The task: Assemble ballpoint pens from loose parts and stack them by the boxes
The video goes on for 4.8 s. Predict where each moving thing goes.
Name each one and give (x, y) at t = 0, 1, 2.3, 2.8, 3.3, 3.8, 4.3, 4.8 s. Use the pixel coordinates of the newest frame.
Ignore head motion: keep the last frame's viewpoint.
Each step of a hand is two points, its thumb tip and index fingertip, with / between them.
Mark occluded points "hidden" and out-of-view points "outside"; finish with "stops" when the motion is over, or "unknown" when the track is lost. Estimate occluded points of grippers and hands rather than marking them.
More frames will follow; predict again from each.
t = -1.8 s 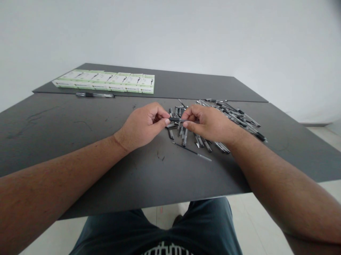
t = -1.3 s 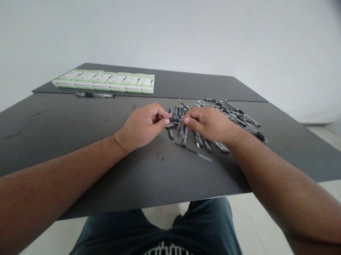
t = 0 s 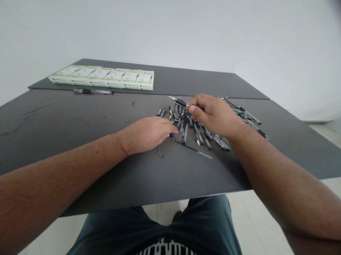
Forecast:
clear pen with black grip: (189, 106) (189, 106) (186, 113) stops
clear pen cap with black clip: (172, 134) (163, 109) (166, 109) (167, 111) stops
left hand: (168, 134)/(176, 136) (165, 113)/(164, 110) (165, 112)/(162, 108) (167, 112)/(162, 110) stops
right hand: (187, 108)/(189, 112) (188, 109)/(188, 111) (187, 115)/(185, 117) stops

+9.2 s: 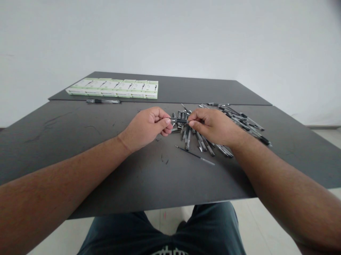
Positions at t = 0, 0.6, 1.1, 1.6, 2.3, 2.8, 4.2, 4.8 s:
clear pen with black grip: (188, 122) (183, 122) (182, 120) (180, 118) (181, 120) (181, 122) hidden (108, 103)
clear pen cap with black clip: (170, 120) (163, 122) (161, 119) (159, 118) (161, 120) (162, 121) hidden hidden
left hand: (175, 121)/(167, 122) (173, 124)/(172, 121) (170, 120)/(169, 119) (169, 117)/(167, 117) (171, 122)/(170, 120) (173, 124)/(171, 121) unknown
right hand: (190, 123)/(189, 126) (189, 125)/(186, 124) (190, 123)/(188, 122) (192, 122)/(187, 118) (189, 120)/(190, 123) (188, 124)/(189, 125) (189, 127)/(186, 123) (189, 128)/(186, 124)

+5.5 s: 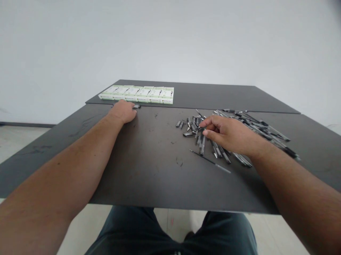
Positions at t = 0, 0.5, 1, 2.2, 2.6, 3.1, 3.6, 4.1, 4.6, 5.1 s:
thin ink refill: (210, 161) (210, 161) (210, 161) (210, 161) (210, 161) (210, 161) (208, 171) (207, 175) (204, 162) (204, 154)
left hand: (136, 111)/(133, 107) (171, 124)/(174, 119) (178, 132)/(185, 128) (180, 135)/(186, 130) (180, 135)/(186, 130) (180, 135)/(186, 131) (190, 157)/(193, 153) (190, 159)/(187, 162) (188, 153)/(185, 157) (189, 148)/(186, 152)
right hand: (204, 132)/(200, 128) (210, 125)/(205, 123) (212, 132)/(208, 129) (208, 141)/(202, 130) (210, 140)/(203, 129) (214, 140)/(204, 128) (217, 139)/(206, 126) (217, 136)/(205, 123) stops

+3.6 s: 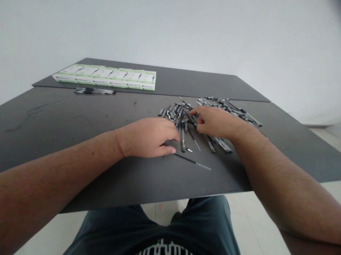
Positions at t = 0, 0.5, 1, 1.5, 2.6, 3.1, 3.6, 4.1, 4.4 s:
thin ink refill: (191, 161) (190, 165) (188, 152) (188, 144) (174, 113) (174, 109) (173, 108) (164, 98) (162, 96)
clear pen barrel with black grip: hidden hidden hidden hidden (205, 105) (202, 113) stops
left hand: (174, 148)/(176, 143) (174, 150)/(170, 154) (171, 144)/(168, 148) (172, 138)/(169, 143) (157, 106)/(158, 108) (165, 104)/(163, 93) (174, 103)/(167, 106) (164, 86)/(155, 95) (161, 83)/(153, 92)
right hand: (201, 127)/(190, 115) (201, 124)/(189, 112) (200, 123)/(188, 111) (199, 123)/(188, 111) (197, 112)/(192, 111) (188, 117)/(189, 119) (186, 120)/(186, 121) (192, 112)/(192, 113) (190, 116)/(188, 115)

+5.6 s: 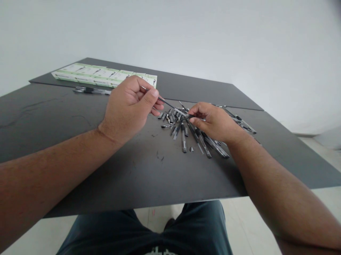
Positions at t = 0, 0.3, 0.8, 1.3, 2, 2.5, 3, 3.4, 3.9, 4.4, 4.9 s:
thin ink refill: (164, 101) (164, 101) (164, 101) (171, 106) (181, 122) (180, 126) (180, 125) (186, 114) stops
clear pen barrel with black grip: (199, 119) (199, 119) (199, 119) (199, 119) (195, 125) (193, 127) (193, 127) (196, 119) stops
left hand: (167, 87)/(154, 95) (169, 87)/(154, 96) (167, 87)/(154, 96) (169, 97)/(162, 101) (172, 126)/(174, 119) (170, 126)/(171, 127) (170, 127)/(171, 128) (170, 133)/(173, 133) (186, 150)/(190, 145) (189, 154)/(192, 154) (190, 155)/(190, 158)
right hand: (191, 121)/(189, 119) (190, 122)/(189, 120) (190, 122)/(188, 121) (190, 122)/(188, 120) (186, 127)/(182, 125) (184, 129)/(180, 128) (184, 130)/(180, 129) (189, 120)/(186, 119) (191, 117)/(188, 116) (190, 118)/(188, 117) (189, 119)/(187, 118)

